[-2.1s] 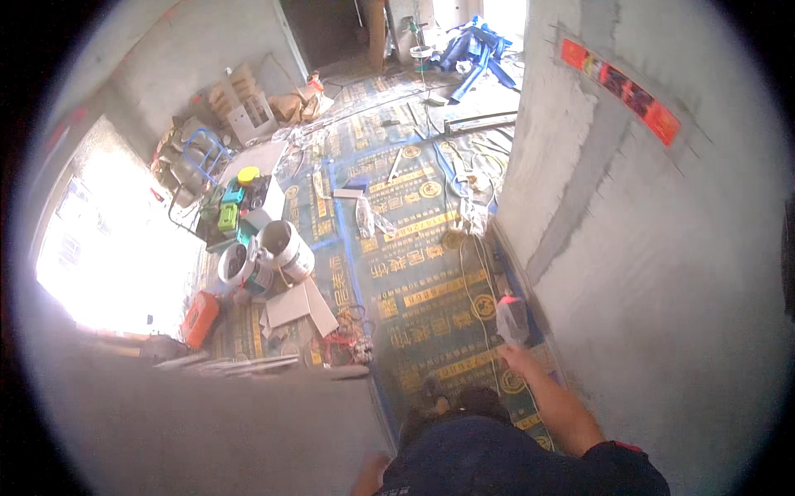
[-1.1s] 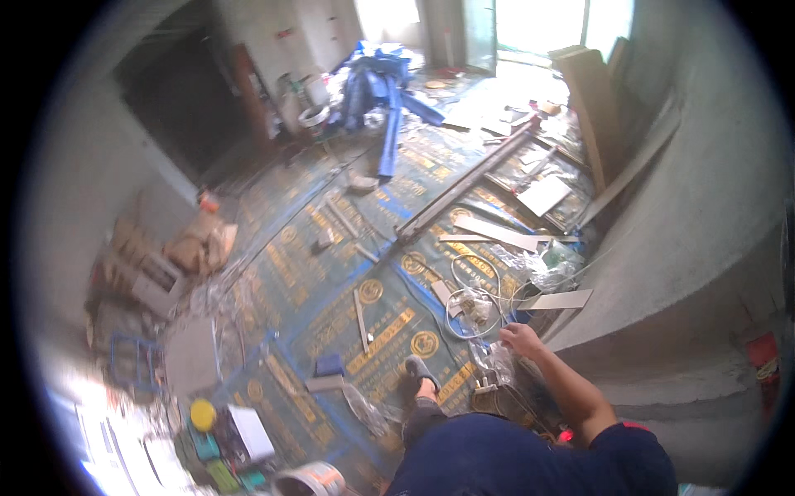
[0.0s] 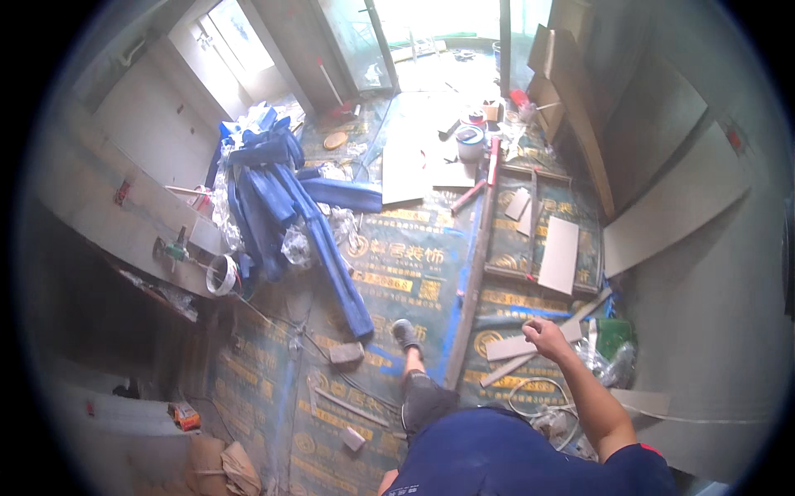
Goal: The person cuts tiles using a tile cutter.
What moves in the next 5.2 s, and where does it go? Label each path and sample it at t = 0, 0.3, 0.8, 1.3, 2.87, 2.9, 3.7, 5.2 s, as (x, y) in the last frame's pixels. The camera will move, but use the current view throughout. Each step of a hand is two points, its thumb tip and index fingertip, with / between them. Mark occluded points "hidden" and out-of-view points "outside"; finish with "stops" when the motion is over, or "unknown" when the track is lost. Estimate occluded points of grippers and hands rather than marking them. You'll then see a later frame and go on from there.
metal guide bar with red clamps: (534, 223) (534, 223) (534, 223) (534, 223) (534, 223) (534, 223) hidden (527, 243)
left hand: (403, 463)/(405, 467) (318, 329)/(320, 331) (360, 223)/(362, 222) (395, 197)/(391, 205) (476, 177)/(479, 175) (477, 178)/(480, 175) (497, 183)/(500, 176) (497, 175)/(500, 173)
right hand: (523, 333)/(524, 335) (508, 323)/(506, 326) (496, 289)/(492, 293) (523, 146)/(522, 152) (534, 192)/(534, 196) (535, 190)/(536, 194) (538, 172)/(537, 174) (524, 287)/(529, 293)

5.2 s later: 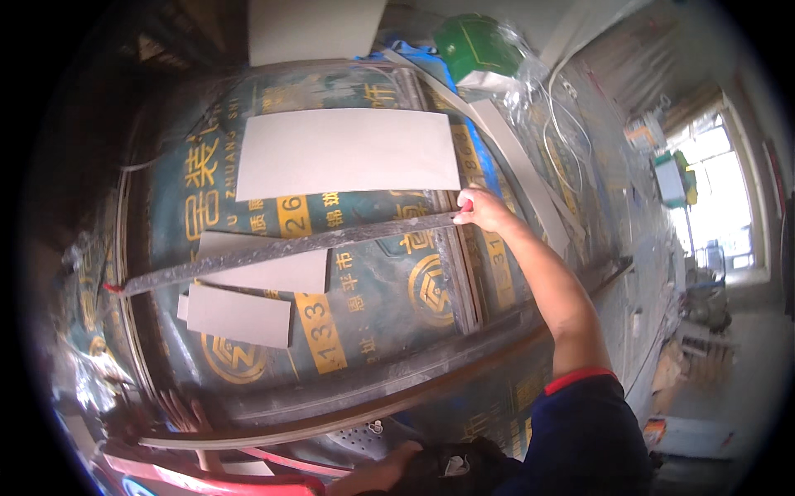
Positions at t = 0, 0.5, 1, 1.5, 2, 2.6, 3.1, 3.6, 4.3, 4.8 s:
metal guide bar with red clamps: (292, 248) (292, 252) (314, 257) stops
left hand: (173, 396)/(162, 388) (139, 417)/(128, 404) (214, 289)/(210, 257) (214, 283)/(211, 259) (213, 284)/(211, 260) stops
right hand: (458, 219)/(464, 205) (471, 219)/(468, 226) (465, 224)/(459, 234) stops

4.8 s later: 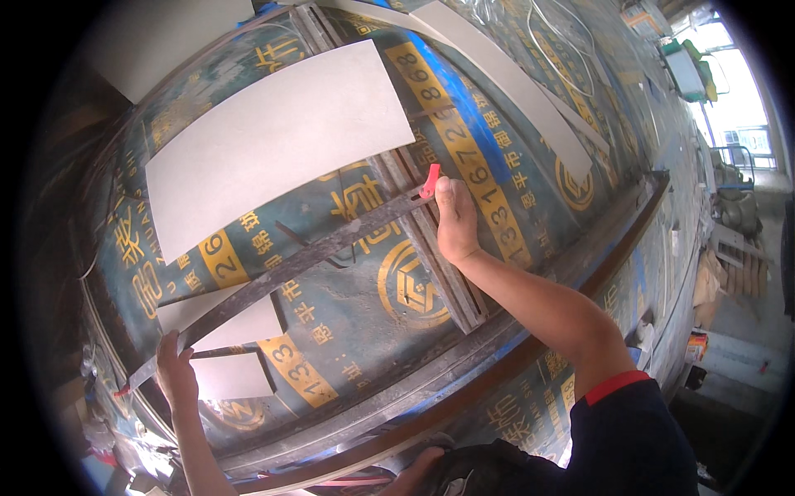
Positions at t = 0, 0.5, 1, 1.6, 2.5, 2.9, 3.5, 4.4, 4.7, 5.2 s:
metal guide bar with red clamps: (280, 275) (268, 286) (257, 285) (255, 277) (271, 276) (270, 277) (274, 276) (273, 276) (272, 278) (262, 280)
left hand: (185, 354)/(173, 333) (201, 353)/(191, 335) (209, 339)/(197, 326) (206, 332)/(197, 323) (194, 347)/(181, 328) (192, 351)/(178, 332) (193, 350)/(179, 331) (193, 351)/(179, 331) (193, 351)/(179, 332) (199, 349)/(186, 332)
right hand: (444, 184)/(434, 195) (443, 189)/(441, 184) (458, 171)/(457, 164) (464, 161)/(463, 154) (455, 171)/(443, 180) (443, 181)/(437, 188) (448, 180)/(437, 185) (448, 180)/(439, 186) (448, 178)/(437, 189) (434, 159)/(428, 166)

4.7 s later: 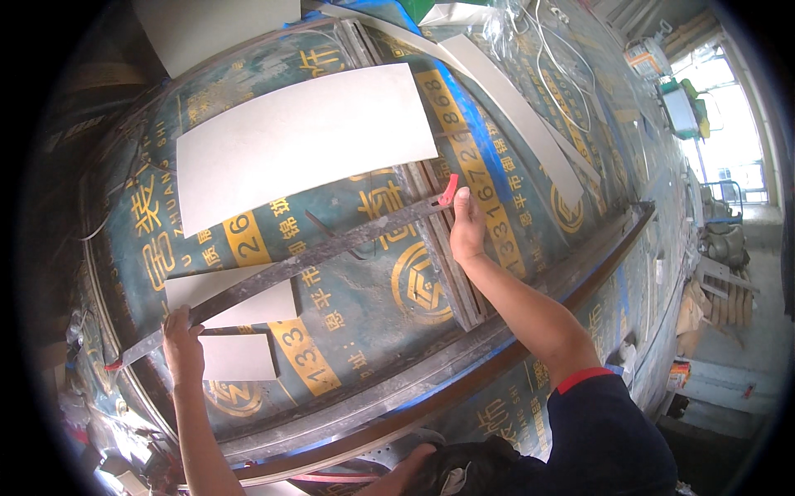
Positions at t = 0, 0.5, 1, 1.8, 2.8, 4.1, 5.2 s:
large beige rectangular tile: (304, 138) (304, 138) (304, 138) (304, 138) (289, 114) outside outside
metal guide bar with red clamps: (286, 268) (274, 270) (211, 311) (184, 303) (215, 282) stops
left hand: (195, 330)/(184, 308) (201, 329)/(190, 310) outside outside outside outside outside
right hand: (461, 192)/(449, 201) (449, 176)/(442, 182) (198, 272)/(206, 263) (112, 332)/(126, 324) (361, 144)/(366, 155) unknown

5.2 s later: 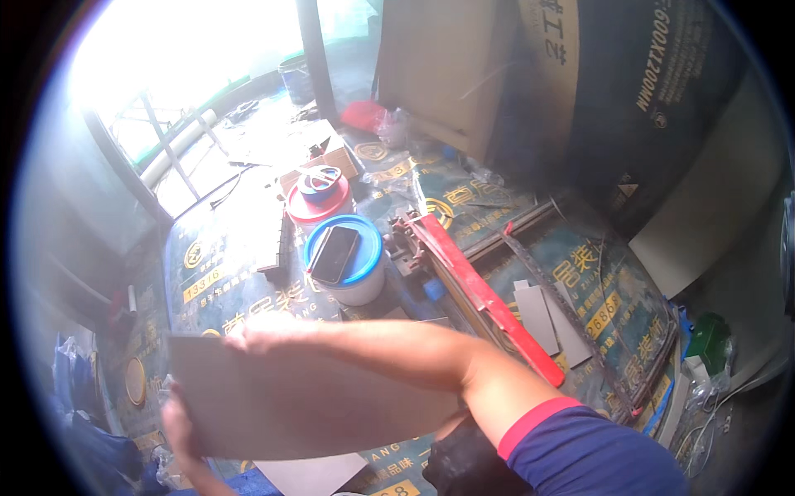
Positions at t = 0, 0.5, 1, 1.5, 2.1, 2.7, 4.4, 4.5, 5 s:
large beige rectangular tile: (311, 399) (362, 375) (388, 369) (409, 343) (432, 315) (450, 294) (427, 306) stops
red tile cutter handle: (489, 300) (489, 300) (489, 300) (489, 300) (489, 300) (489, 300) (502, 311) (520, 328) (544, 338)
left hand: (173, 384)/(195, 392) (275, 415)/(296, 423) (296, 420)/(309, 425) (295, 424)/(305, 426) (329, 387)/(343, 384) (357, 348)/(369, 350) (371, 337)/(384, 338) (374, 336)/(389, 337) (377, 336)/(390, 336)
right hand: (233, 350)/(251, 335) (300, 362)/(323, 357) (455, 232)/(451, 242) (489, 341)/(485, 341) (518, 310)/(512, 311) (528, 286)/(526, 286) (545, 383)/(554, 362) (570, 414)/(579, 396) (545, 444)/(550, 441)

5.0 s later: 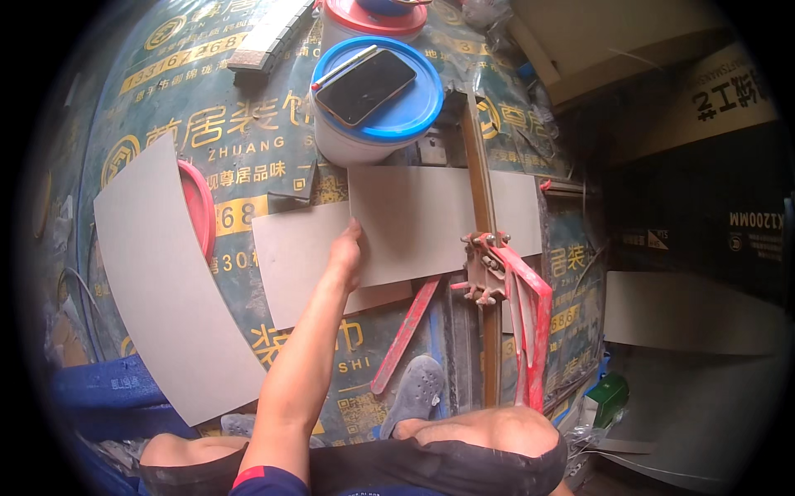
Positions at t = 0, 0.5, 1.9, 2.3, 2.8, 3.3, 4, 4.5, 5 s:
large beige rectangular tile: (445, 223) (444, 227) (436, 222) (440, 223) (431, 220) (446, 219) (388, 224) (367, 233) (428, 223)
small square beige tile piece: hidden hidden hidden hidden hidden hidden (561, 271) (562, 288) (560, 286)
red tile cutter handle: (537, 329) (535, 332) (545, 263) stops
left hand: (353, 221)/(365, 226) (355, 224)/(368, 228) (354, 224)/(355, 227) (339, 223)/(347, 228) (329, 224)/(342, 231) (325, 220)/(341, 222) (328, 220)/(346, 222) (334, 226)/(350, 229) (374, 224)/(386, 223)
right hand: (481, 431)/(481, 427) (477, 436)/(486, 429) (556, 331)/(540, 331) (513, 258)/(495, 256) (509, 244)/(498, 236) (513, 241)/(505, 234) (584, 298)/(575, 290) (571, 317)/(567, 308) (565, 313)/(555, 314)

